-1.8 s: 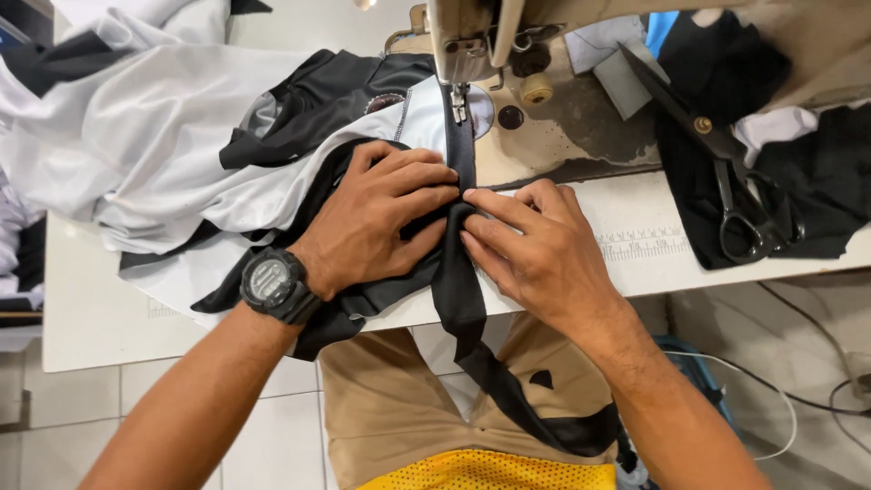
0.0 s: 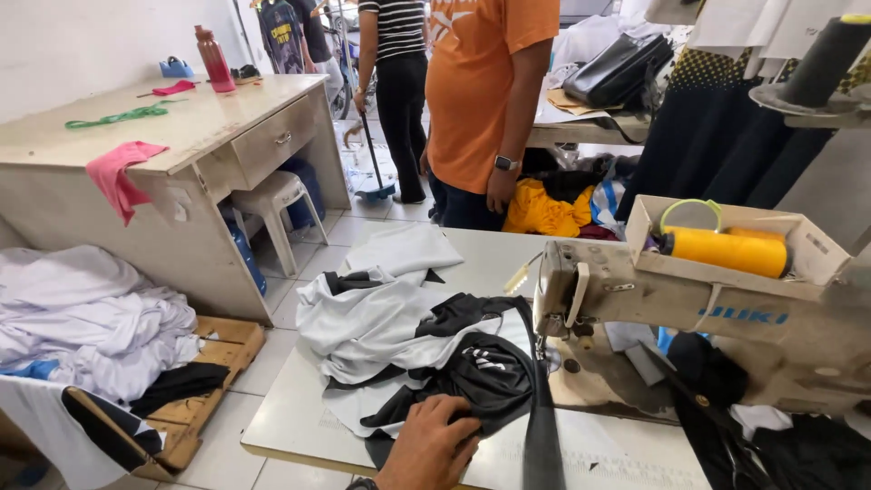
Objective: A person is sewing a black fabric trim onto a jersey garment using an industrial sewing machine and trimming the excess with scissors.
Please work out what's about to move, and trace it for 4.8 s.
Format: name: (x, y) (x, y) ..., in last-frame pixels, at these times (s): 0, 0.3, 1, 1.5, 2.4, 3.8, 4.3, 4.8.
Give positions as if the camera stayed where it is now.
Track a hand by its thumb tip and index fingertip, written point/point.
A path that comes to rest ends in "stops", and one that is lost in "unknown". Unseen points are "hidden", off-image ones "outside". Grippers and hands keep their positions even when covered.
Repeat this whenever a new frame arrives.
black and white jersey: (415, 347) (410, 348) (425, 359) (412, 355) (431, 350) stops
black fabric trim strip: (542, 436) (542, 436) (685, 441) (561, 427) (574, 464) outside (540, 487) (539, 482)
left hand: (476, 442)/(477, 425) (480, 487)/(474, 431) (521, 469)/(520, 413) (504, 383)/(503, 357) (537, 396)/(541, 385) (527, 396)/(535, 397) (531, 397)/(540, 400) (531, 415)/(540, 401)

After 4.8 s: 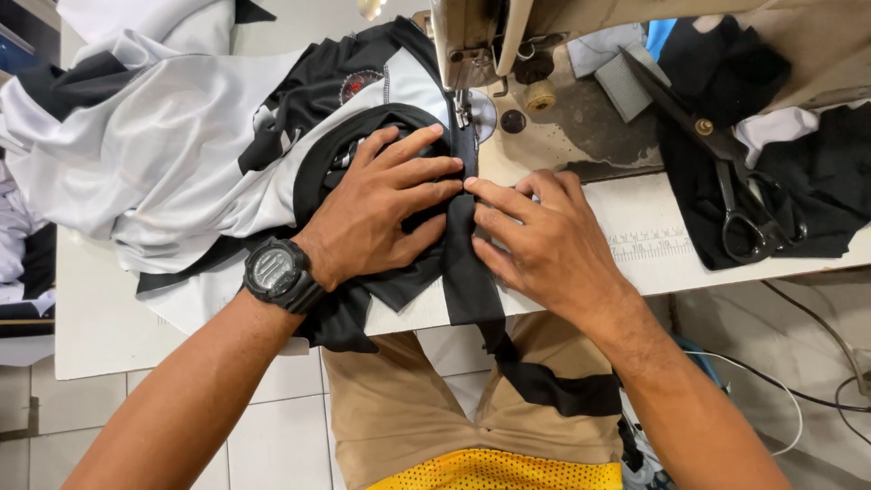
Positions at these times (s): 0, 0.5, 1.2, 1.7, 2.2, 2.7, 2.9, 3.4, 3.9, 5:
black and white jersey: (252, 170) (244, 174) (227, 178) (240, 193) (251, 183) (238, 197) (246, 196) (242, 180) (269, 176) (266, 178)
black fabric trim strip: (472, 293) (470, 291) (476, 293) (483, 312) (408, 378) (561, 245) (472, 258) (526, 217) (497, 239) (646, 265)
left hand: (451, 212)/(462, 189) (453, 211)/(462, 183) (448, 187)/(463, 144) (452, 239)/(430, 167) (417, 215)/(429, 183) (325, 298)/(312, 288) (310, 324)/(299, 283) (352, 238)/(312, 186) (273, 360)/(266, 355) (437, 249)/(417, 202)
right hand: (472, 233)/(477, 213) (473, 227)/(472, 201) (475, 201)/(472, 176) (479, 347)/(480, 347) (421, 441)/(417, 438) (523, 310)/(638, 186) (432, 303)/(426, 246) (492, 220)/(500, 184) (458, 261)/(454, 244) (673, 331)/(693, 244)

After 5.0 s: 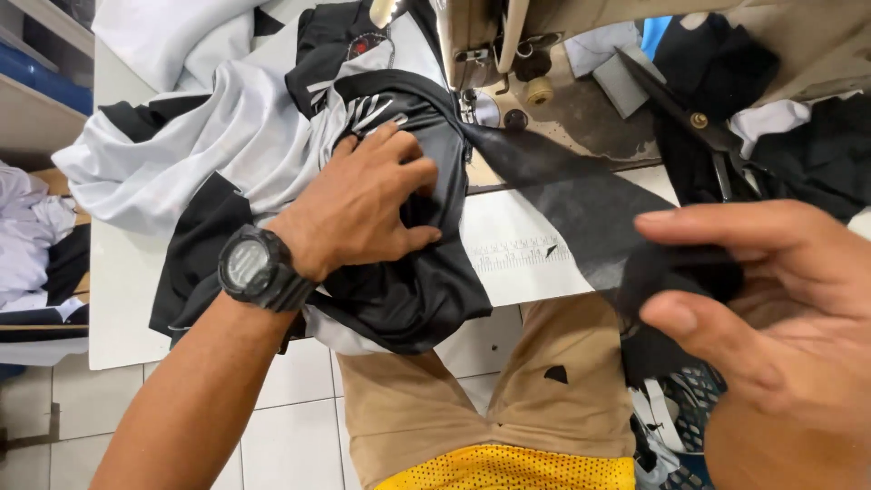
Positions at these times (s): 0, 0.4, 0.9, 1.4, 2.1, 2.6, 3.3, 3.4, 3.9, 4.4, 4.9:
black and white jersey: (279, 177) (288, 165) (284, 176) (282, 170) (282, 166) (285, 171) (281, 163) (279, 162) (290, 164) (284, 166) (270, 193)
black fabric trim strip: (626, 238) (406, 295) (433, 270) (438, 275) (443, 284) (441, 286) (439, 266) (439, 264) (443, 264) (447, 280) (467, 324)
left hand: (439, 241)/(419, 198) (433, 173)/(447, 153) (412, 152)/(434, 141) (422, 167)/(446, 157) (442, 190)/(454, 176) (440, 189)/(460, 178) (431, 200)/(459, 167) (434, 202)/(462, 164) (436, 201)/(460, 165) (443, 188)/(461, 151) (426, 249)/(421, 200)
right hand: (652, 296)/(667, 217) outside/(314, 477) (455, 215)/(468, 166) (444, 242)/(461, 180) (448, 244)/(470, 200) (450, 242)/(476, 206) (453, 240)/(473, 199) (454, 240)/(474, 200) (460, 238)/(485, 203) (466, 220)/(487, 187) (463, 384)/(482, 323)

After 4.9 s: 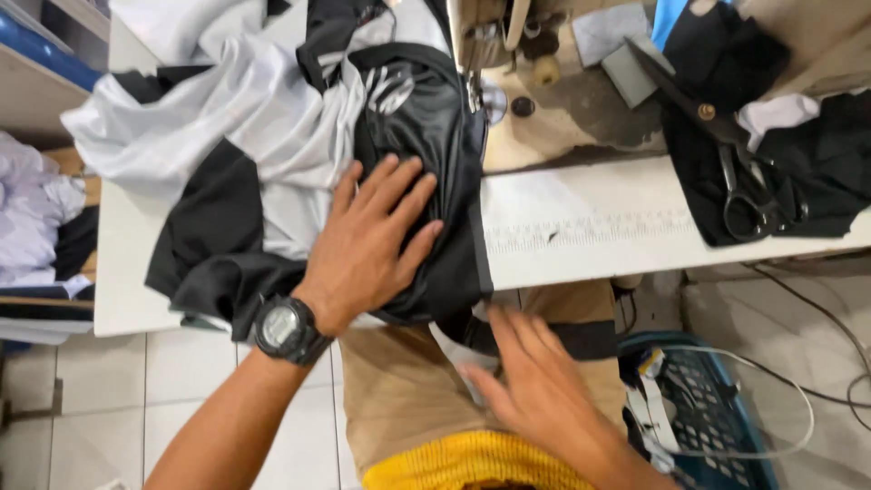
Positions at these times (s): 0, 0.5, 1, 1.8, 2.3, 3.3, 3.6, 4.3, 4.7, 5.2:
black and white jersey: (286, 163) (284, 168) (303, 153) (305, 153) (302, 151) (295, 137) (299, 134) (281, 128) (291, 145) (304, 134)
black fabric trim strip: (474, 306) (465, 331) (471, 273) (479, 270) (480, 270) (475, 250) (481, 250) (486, 246) (484, 314) (460, 288)
left hand: (436, 226)/(433, 178) (452, 175)/(463, 156) (443, 171)/(467, 157) (456, 180)/(472, 181) (462, 184)/(480, 181) (463, 209)/(473, 176) (463, 195)/(473, 163) (442, 160)/(457, 125) (430, 200)/(436, 171) (459, 173)/(459, 172)
right hand: (467, 364)/(488, 306) outside/(480, 486) (481, 207)/(490, 195) (486, 223)/(489, 214) (488, 223)/(490, 208) (493, 231)/(500, 206) (496, 221)/(501, 192) (522, 239)/(506, 204) (477, 389)/(479, 382) (461, 398)/(455, 406)

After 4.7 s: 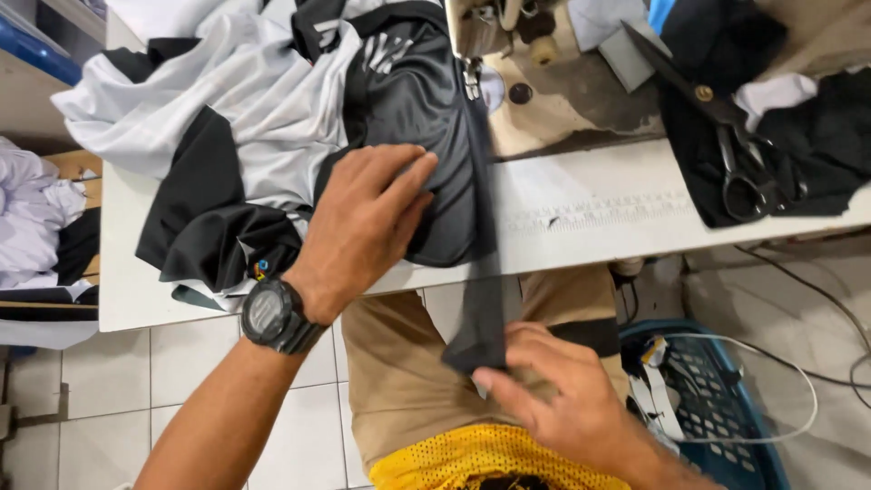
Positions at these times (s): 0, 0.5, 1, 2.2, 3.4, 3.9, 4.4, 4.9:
black and white jersey: (286, 136) (299, 125) (296, 131) (294, 124) (282, 114) (288, 115) (275, 107) (273, 133)
black fabric trim strip: (483, 299) (458, 273) (480, 254) (480, 245) (481, 242) (481, 240) (482, 241) (487, 262)
left hand: (426, 189)/(431, 159) (454, 161)/(454, 160) (460, 181)/(464, 175) (462, 176)/(462, 171) (461, 203)/(470, 159) (462, 201)/(471, 157) (455, 159)/(468, 116) (407, 195)/(407, 167)
right hand: (478, 374)/(480, 367) (462, 380)/(456, 388) (495, 205)/(498, 207) (495, 211)/(494, 204) (497, 222)/(494, 194) (496, 215)/(502, 196) (494, 179)/(496, 153) (483, 332)/(501, 305)

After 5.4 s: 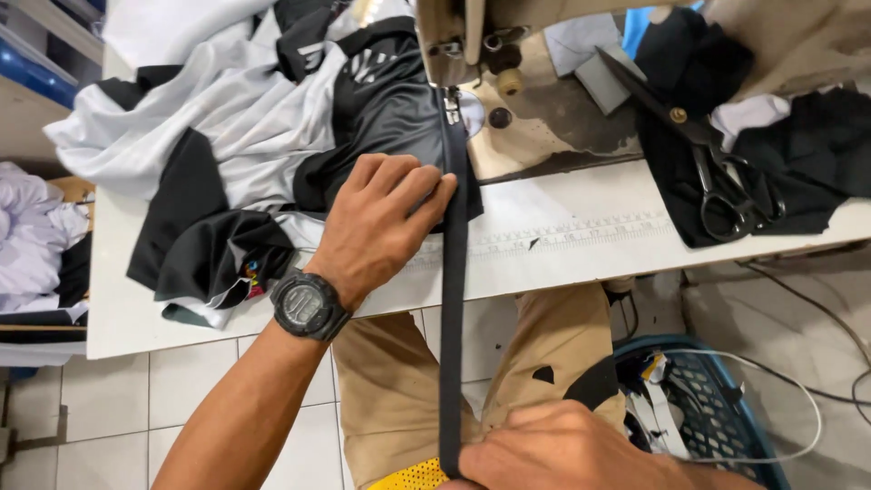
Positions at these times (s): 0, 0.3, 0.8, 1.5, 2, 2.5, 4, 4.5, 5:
black and white jersey: (272, 150) (280, 139) (288, 142) (280, 148) (272, 152) (274, 155) (251, 138) (262, 143) (265, 141)
black fabric trim strip: (453, 306) (461, 277) (473, 269) (474, 271) (474, 273) (469, 265) (466, 301) (531, 277) (520, 282)
left hand: (440, 185)/(451, 179) (441, 193)/(455, 180) (449, 210)/(460, 199) (453, 208)/(463, 194) (456, 227)/(463, 194) (452, 244)/(455, 195) (410, 182)/(417, 156) (439, 167)/(428, 160) (466, 190)/(445, 185)
right hand: (448, 484)/(480, 481) (499, 225)/(498, 207) (487, 228)/(487, 211) (491, 232)/(492, 220) (487, 241)/(488, 219) (483, 239)/(485, 219) (443, 400)/(458, 379) (548, 409)/(548, 362) (524, 425)/(569, 402)

